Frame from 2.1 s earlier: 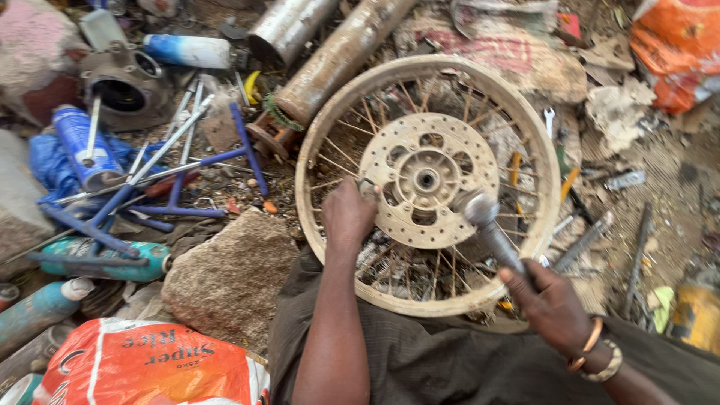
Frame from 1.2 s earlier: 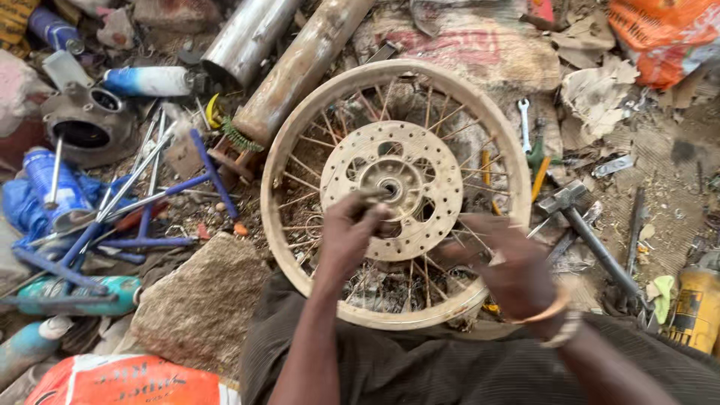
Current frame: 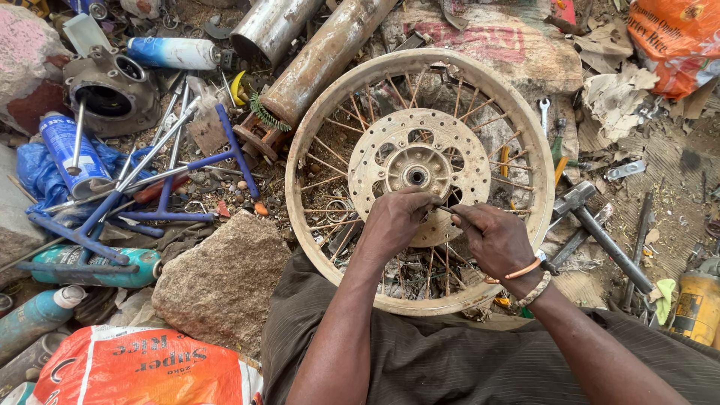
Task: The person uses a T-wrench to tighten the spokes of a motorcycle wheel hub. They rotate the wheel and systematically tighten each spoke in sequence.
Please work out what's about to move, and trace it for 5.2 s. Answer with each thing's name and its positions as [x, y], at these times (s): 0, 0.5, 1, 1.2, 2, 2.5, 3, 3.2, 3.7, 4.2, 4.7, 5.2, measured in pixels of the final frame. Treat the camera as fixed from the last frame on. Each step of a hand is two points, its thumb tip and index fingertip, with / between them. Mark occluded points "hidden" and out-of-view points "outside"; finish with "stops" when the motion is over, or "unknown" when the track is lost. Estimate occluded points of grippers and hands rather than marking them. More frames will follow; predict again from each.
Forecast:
thin dark Allen key: [446, 209] [440, 202] [441, 208] [445, 207] [451, 209] [455, 209] [459, 210] [465, 213] [434, 216] [440, 210] [453, 208] [447, 207]
silver T-shaped socket wrench: [540, 256] [540, 256] [540, 256] [540, 256] [540, 256] [540, 256] [540, 256] [540, 256] [534, 267] [652, 270] [567, 249] [515, 227]
left hand: [432, 216]/[438, 201] [424, 211]/[436, 201] [395, 176]/[393, 156] [395, 174]/[392, 154] [388, 174]/[383, 158] [383, 172]/[376, 157] [408, 188]/[408, 179] [442, 217]/[447, 203] [408, 220]/[409, 209] [416, 218]/[415, 206] [480, 263]/[470, 277] [428, 209]/[423, 198]
right hand: [457, 221]/[455, 210] [452, 225]/[446, 201] [442, 218]/[446, 205] [441, 215]/[446, 205] [457, 221]/[452, 206] [470, 220]/[455, 206] [467, 226]/[462, 198] [556, 217]/[566, 198] [508, 280]/[497, 258] [602, 276]/[600, 255] [521, 247]/[535, 215] [506, 228]/[493, 224]

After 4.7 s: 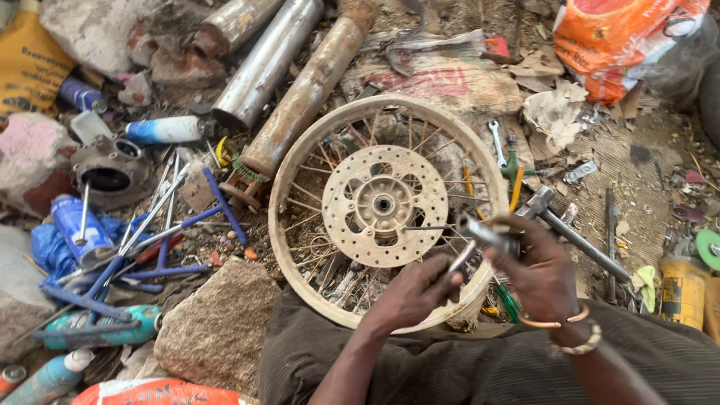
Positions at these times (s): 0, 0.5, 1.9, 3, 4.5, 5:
silver T-shaped socket wrench: [478, 239] [432, 226] [421, 226] [528, 208] [502, 220] [475, 217]
left hand: [458, 275]/[454, 290] [406, 233]/[400, 223] [417, 232]/[411, 227] [421, 236]/[414, 226] [418, 235]/[413, 226] [428, 238]/[422, 241]
right hand: [488, 253]/[497, 223] [475, 239]/[464, 237] [456, 230]/[458, 228] [522, 217]/[523, 195] [511, 220]/[518, 211] [482, 210]/[491, 210]

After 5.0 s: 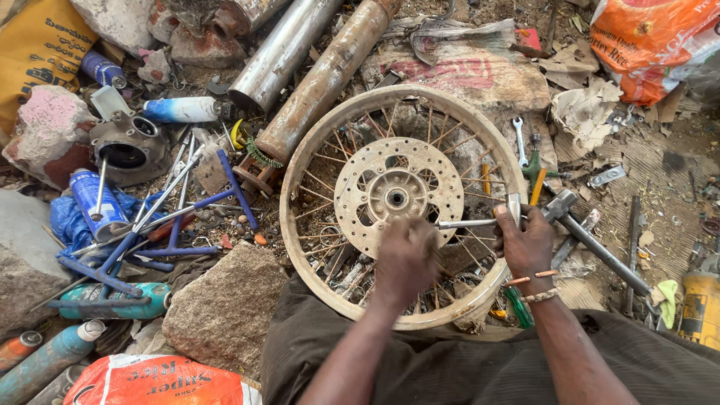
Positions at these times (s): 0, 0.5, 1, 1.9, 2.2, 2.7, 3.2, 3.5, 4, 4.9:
spoked motorcycle wheel with brake disc: [398, 201] [398, 203] [397, 207] [404, 207] [412, 208] [411, 208] [405, 204] [404, 204] [400, 203] [326, 238]
thin dark Allen key: [436, 227] [428, 228] [428, 235] [439, 229] [443, 227] [434, 229] [424, 230] [422, 231] [428, 238] hidden
silver T-shaped socket wrench: [493, 220] [491, 218] [482, 210] [438, 197] [444, 198] [350, 208] [396, 228] [387, 234] [456, 277] hidden
left hand: [440, 236]/[433, 238] [486, 292]/[491, 262] [485, 306]/[488, 276] [288, 210]/[276, 206] [292, 220]/[290, 200] [294, 215]/[289, 201] [291, 193]/[286, 187] [288, 191]/[282, 185] [283, 191]/[279, 185] unknown
right hand: [498, 211]/[508, 211] [504, 204]/[519, 190] [494, 181]/[506, 165] [419, 156]/[450, 153] [417, 157]/[440, 153] [351, 250]/[336, 243] [325, 231]/[338, 208] [340, 232]/[334, 223] [462, 343]/[445, 329] unknown

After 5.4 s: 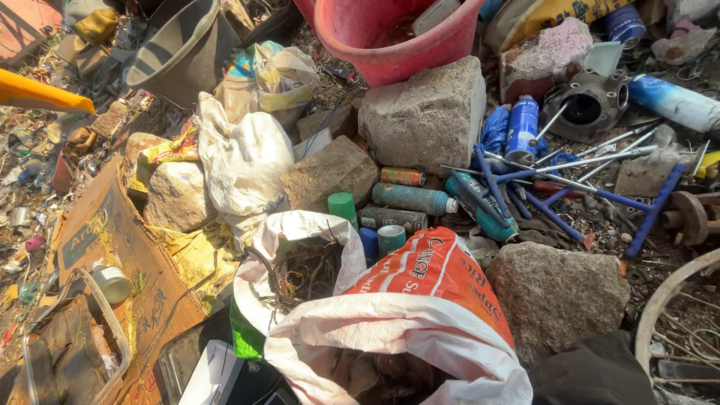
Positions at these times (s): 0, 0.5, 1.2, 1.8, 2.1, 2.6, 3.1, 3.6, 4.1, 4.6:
spoked motorcycle wheel with brake disc: [686, 337] [686, 337] outside outside outside outside outside outside outside outside

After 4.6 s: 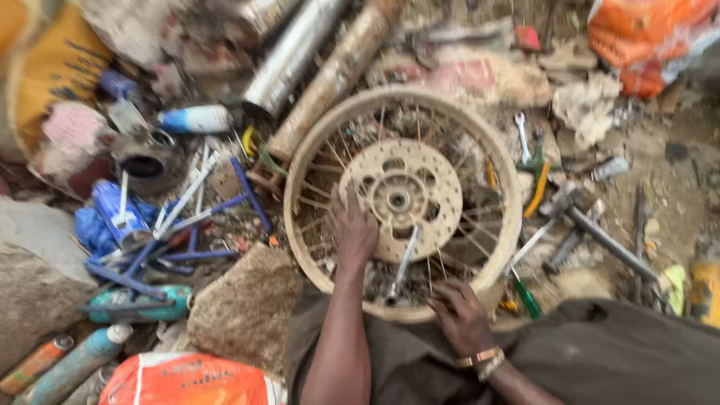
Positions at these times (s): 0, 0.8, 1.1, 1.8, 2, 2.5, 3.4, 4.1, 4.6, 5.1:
silver T-shaped socket wrench: [401, 277] [405, 275] [453, 274] [368, 183] [367, 191] [398, 238] [466, 271] [404, 234] [409, 233] [412, 272]
left hand: [368, 214]/[346, 174] [367, 212]/[349, 170] [370, 215]/[353, 178] [325, 199]/[342, 191] [323, 197]/[343, 192] [289, 203]/[325, 188] [444, 251]/[441, 236] [332, 191]/[337, 184] [410, 237]/[407, 229] [411, 236]/[411, 238]
right hand: [430, 303]/[433, 291] [409, 293]/[406, 293] [470, 275]/[475, 277] [345, 211]/[352, 198] [350, 195]/[368, 173] [354, 255]/[341, 229] [476, 282]/[474, 288] [346, 255]/[350, 254] [380, 306]/[392, 280] [403, 301]/[405, 295]

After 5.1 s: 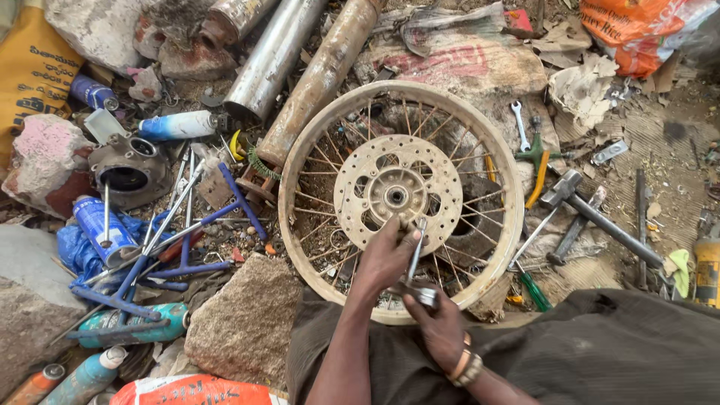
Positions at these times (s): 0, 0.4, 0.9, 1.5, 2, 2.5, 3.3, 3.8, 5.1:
silver T-shaped socket wrench: [414, 270] [483, 211] [408, 252] [418, 277] [438, 275] [437, 196] [420, 274] [479, 236] [401, 268]
left hand: [412, 233]/[411, 236] [337, 195]/[340, 200] [357, 200]/[359, 196] [435, 246]/[431, 231] [372, 205]/[373, 207] [331, 189]/[330, 188] [418, 251]/[423, 267] [345, 219]/[350, 223] [389, 282]/[383, 290]
right hand: [407, 300]/[408, 293] [498, 203]/[496, 205] [361, 304]/[356, 306] [424, 313]/[432, 289] [462, 291]/[451, 302] [410, 157]/[433, 162] [432, 301]/[440, 280] [497, 223]/[502, 214] [407, 307]/[405, 289]

